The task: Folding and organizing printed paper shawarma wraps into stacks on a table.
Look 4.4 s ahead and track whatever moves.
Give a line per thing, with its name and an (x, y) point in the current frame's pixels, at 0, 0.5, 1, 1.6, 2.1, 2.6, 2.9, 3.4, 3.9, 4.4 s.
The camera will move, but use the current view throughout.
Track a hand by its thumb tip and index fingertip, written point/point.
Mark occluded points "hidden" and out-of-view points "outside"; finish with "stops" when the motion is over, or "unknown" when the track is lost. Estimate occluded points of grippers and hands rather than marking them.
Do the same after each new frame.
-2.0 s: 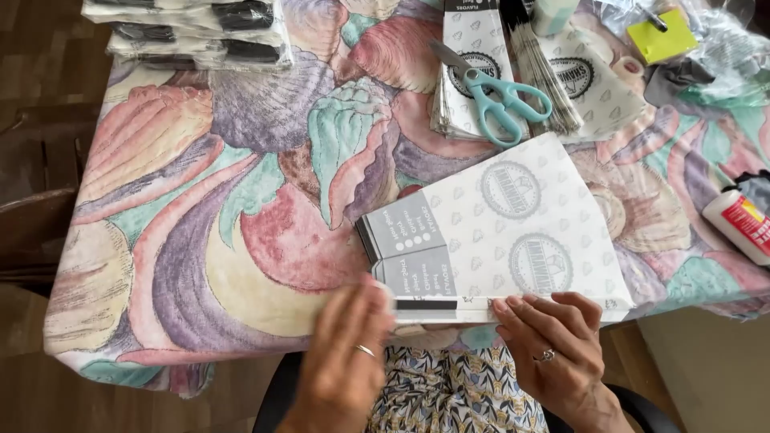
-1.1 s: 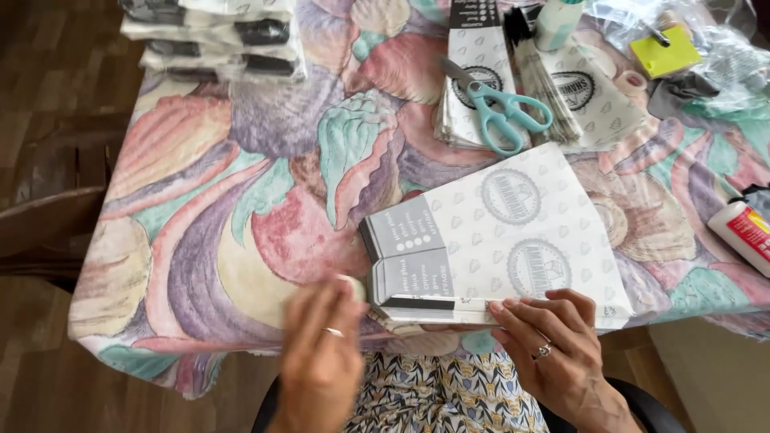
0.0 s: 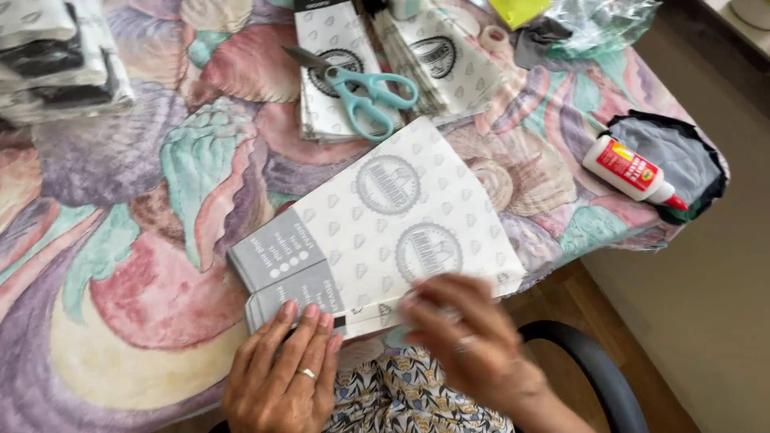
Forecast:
small round jar: (410, 306) (549, 203) stops
left hand: (339, 332)/(331, 316) (334, 322)/(327, 314) (341, 324)/(333, 318) (350, 316)/(343, 309) (345, 323)/(340, 296) (349, 325)/(341, 301) (219, 319)/(218, 305) (242, 334)/(249, 302) (277, 335)/(253, 290) (311, 335)/(314, 323)
right hand: (405, 332)/(407, 306) (534, 215)/(547, 208) (541, 264)/(526, 250) (529, 270)/(516, 255) (483, 290)/(466, 262) (488, 295)/(466, 265) (489, 295)/(468, 259) (488, 293)/(466, 260) (487, 293)/(465, 260) (481, 277)/(474, 269)

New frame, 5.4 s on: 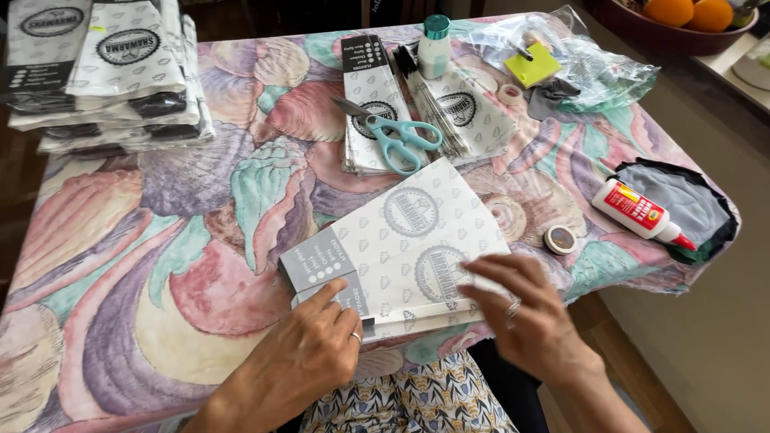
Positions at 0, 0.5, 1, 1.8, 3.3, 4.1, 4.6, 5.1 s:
printed paper shawarma wrap: (403, 259) (404, 249) (409, 178) (391, 246) (386, 258) (394, 259) stops
left hand: (337, 323)/(329, 353) (342, 320)/(351, 295) (326, 337)/(316, 323) (393, 338)/(370, 291) (333, 299)/(332, 285) (321, 295)/(332, 287) (327, 291)/(337, 289) (334, 285)/(332, 304)
right hand: (469, 299)/(459, 287) (423, 306)/(421, 304) (483, 217)/(493, 225) (364, 183)/(362, 184) (397, 301)/(386, 287) (440, 297)/(437, 293) (445, 311)/(439, 291) (465, 313)/(460, 295)

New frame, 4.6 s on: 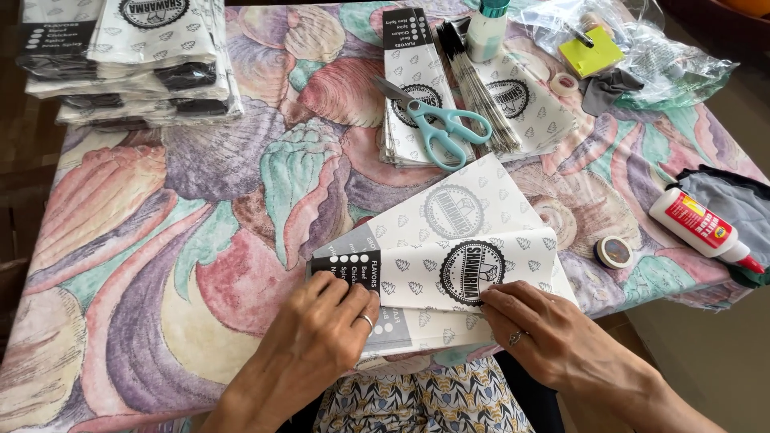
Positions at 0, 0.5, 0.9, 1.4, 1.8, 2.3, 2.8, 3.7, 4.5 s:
small round jar: (614, 253) (614, 253) (614, 253) (599, 222) (378, 261) hidden hidden hidden hidden
printed paper shawarma wrap: (439, 272) (440, 276) (440, 276) (440, 280) (413, 280) (434, 281) (430, 274) (418, 278) (433, 276)
left hand: (361, 300)/(372, 298) (371, 295)/(368, 316) (433, 346)/(425, 300) (381, 322)/(419, 300) (387, 320)/(418, 300) (378, 317)/(418, 302) (372, 316)/(418, 295) (379, 312)/(415, 293) (375, 307)/(422, 294)
right hand: (490, 331)/(484, 309) (512, 335)/(508, 315) (521, 335)/(500, 314) (598, 241)/(604, 210) (403, 275)/(374, 260) (341, 251)/(309, 262) (475, 257)/(448, 248) (327, 269)/(301, 273) (447, 253)/(408, 256)

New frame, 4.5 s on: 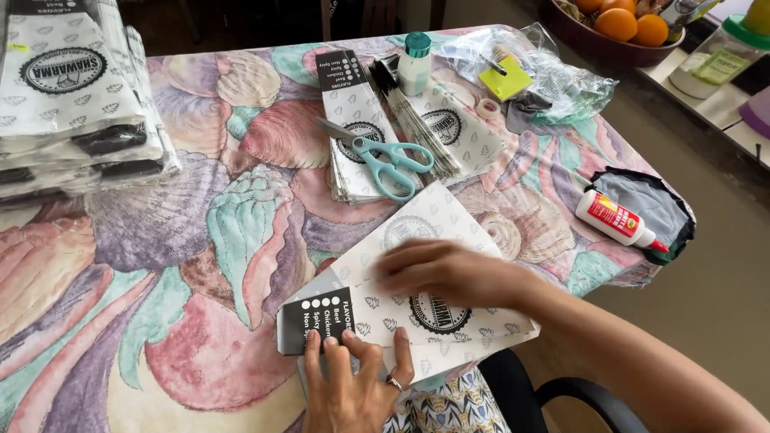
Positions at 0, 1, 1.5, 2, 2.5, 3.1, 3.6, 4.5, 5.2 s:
printed paper shawarma wrap: (407, 307) (422, 303) (365, 290) (364, 293) (417, 285) (418, 285) (417, 276) (390, 276) (255, 237)
printed paper shawarma wrap: hidden hidden hidden hidden (494, 256) (541, 260) hidden hidden hidden
printed paper shawarma wrap: hidden hidden hidden hidden hidden hidden hidden (465, 240) (399, 194)
left hand: (354, 347)/(399, 327) (374, 362)/(377, 270) (301, 310)/(320, 293) (320, 377)/(314, 292) (369, 353)/(367, 280) (372, 355)/(374, 258) (437, 298)/(407, 190) (350, 347)/(335, 288) (191, 334)/(190, 292)
right hand: (414, 280)/(379, 290) (529, 241)/(521, 227) (453, 225)/(436, 212) (436, 248)/(431, 232) (499, 248)/(493, 234) (614, 242)/(612, 227) unknown

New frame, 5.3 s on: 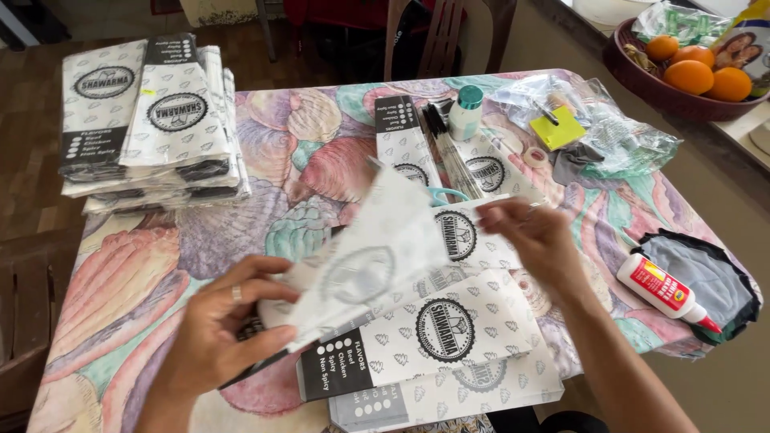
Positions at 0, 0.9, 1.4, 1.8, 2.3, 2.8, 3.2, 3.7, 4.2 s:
printed paper shawarma wrap: (349, 274) (292, 262) (349, 254) (453, 227) (437, 253) stops
printed paper shawarma wrap: hidden (447, 227) (471, 259) (471, 259) hidden hidden hidden hidden hidden
printed paper shawarma wrap: (423, 334) (423, 334) (423, 334) (423, 334) (430, 331) (427, 360) (421, 362) (403, 355) (340, 332)
left hand: (290, 335)/(293, 303) (254, 321)/(257, 284) (281, 318)/(286, 273) (404, 265)/(411, 217) (420, 402)/(413, 302) (390, 405)/(393, 316) (383, 418)/(386, 319) (374, 412)/(372, 318) (314, 398)/(309, 317)
right hand: (495, 216)/(483, 212) (523, 235)/(517, 233) (535, 212)/(529, 201) (519, 231)/(510, 233) (503, 343)/(503, 312) (509, 348)/(498, 318) (507, 332)/(510, 338) (505, 315)/(500, 317) (630, 260)/(631, 241)

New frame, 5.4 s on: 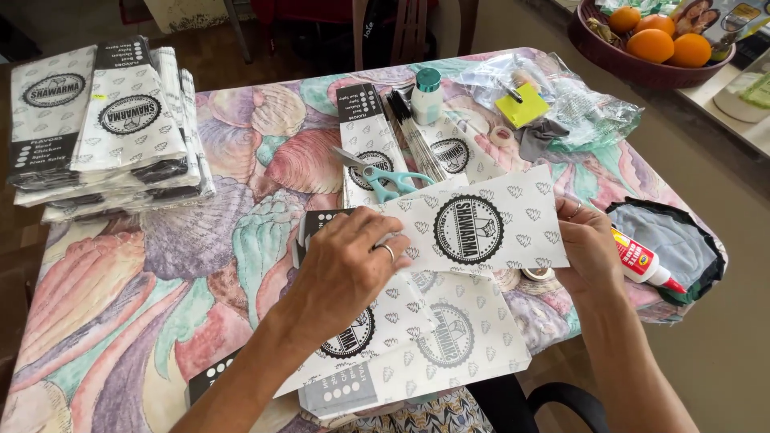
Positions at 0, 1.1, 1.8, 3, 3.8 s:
printed paper shawarma wrap: (331, 334) (331, 334) (331, 334) (318, 338) (169, 323)
printed paper shawarma wrap: (451, 229) (455, 208) (450, 179) (412, 219) hidden
left hand: (414, 269)/(406, 241) (409, 214)/(393, 218) (383, 227)/(378, 237) (309, 377)/(298, 288) (148, 385)/(108, 306)
right hand: (536, 227)/(537, 211) (453, 230)/(451, 231) (551, 152)/(544, 159) (418, 303)/(416, 288) (506, 206)/(504, 198)

